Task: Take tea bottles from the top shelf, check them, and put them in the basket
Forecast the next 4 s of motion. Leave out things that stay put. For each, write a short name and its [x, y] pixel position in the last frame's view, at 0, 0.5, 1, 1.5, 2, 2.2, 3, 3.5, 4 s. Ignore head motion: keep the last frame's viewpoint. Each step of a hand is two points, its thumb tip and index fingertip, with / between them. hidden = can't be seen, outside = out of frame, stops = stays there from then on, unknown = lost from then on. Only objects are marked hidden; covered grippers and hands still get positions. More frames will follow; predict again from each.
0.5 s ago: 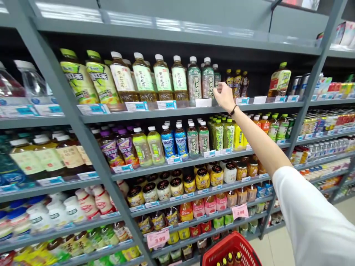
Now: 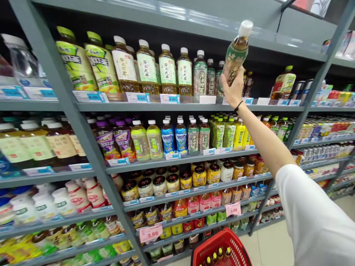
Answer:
green-label tea bottle: [235, 56] [232, 262] [216, 243] [229, 256] [268, 265] outside outside [327, 260] [330, 264]
right hand: [222, 73]/[232, 64] [237, 255]/[228, 245] outside outside outside outside outside outside outside

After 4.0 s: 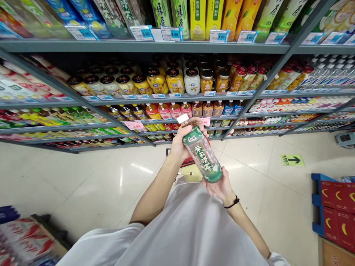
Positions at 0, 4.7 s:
left hand: [193, 125]/[199, 122] [144, 100]/[147, 110]
right hand: [223, 166]/[201, 175] [131, 61]/[144, 42]

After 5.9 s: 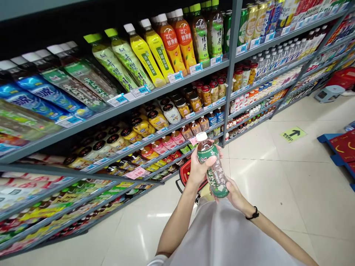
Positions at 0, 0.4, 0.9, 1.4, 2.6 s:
left hand: [217, 157]/[213, 143] [225, 161]/[214, 146] [226, 161]/[215, 146] [216, 156]/[209, 143] [193, 151]/[193, 152]
right hand: [226, 183]/[213, 181] [227, 178]/[215, 173] [229, 181]/[216, 178] [229, 173]/[214, 187] [223, 183]/[232, 166]

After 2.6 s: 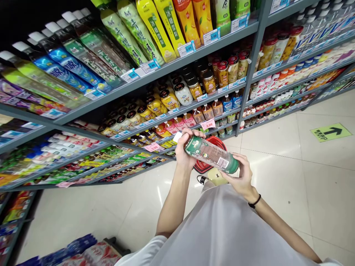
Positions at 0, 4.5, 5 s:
left hand: [188, 134]/[190, 136] outside outside

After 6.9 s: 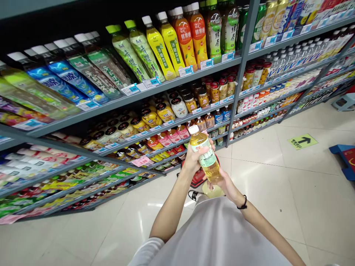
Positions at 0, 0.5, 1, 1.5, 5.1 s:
left hand: [210, 148]/[208, 136] [192, 143]/[193, 137] [192, 143]/[192, 140] [200, 146]/[201, 139] outside
right hand: [217, 170]/[206, 171] [209, 175]/[216, 165] [213, 175]/[223, 163] [223, 169]/[216, 177] unknown

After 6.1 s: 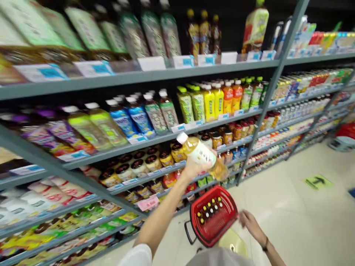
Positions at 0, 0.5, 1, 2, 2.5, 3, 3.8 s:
pale-label amber tea bottle: [202, 157] [261, 202] [284, 207] [296, 208] [295, 206] [289, 203] [297, 212]
left hand: [214, 163]/[211, 151] [263, 195]/[259, 181] [288, 199]/[276, 184] [287, 184]/[278, 182] [284, 185]/[274, 182] [281, 181]/[272, 180] [289, 184]/[279, 184]

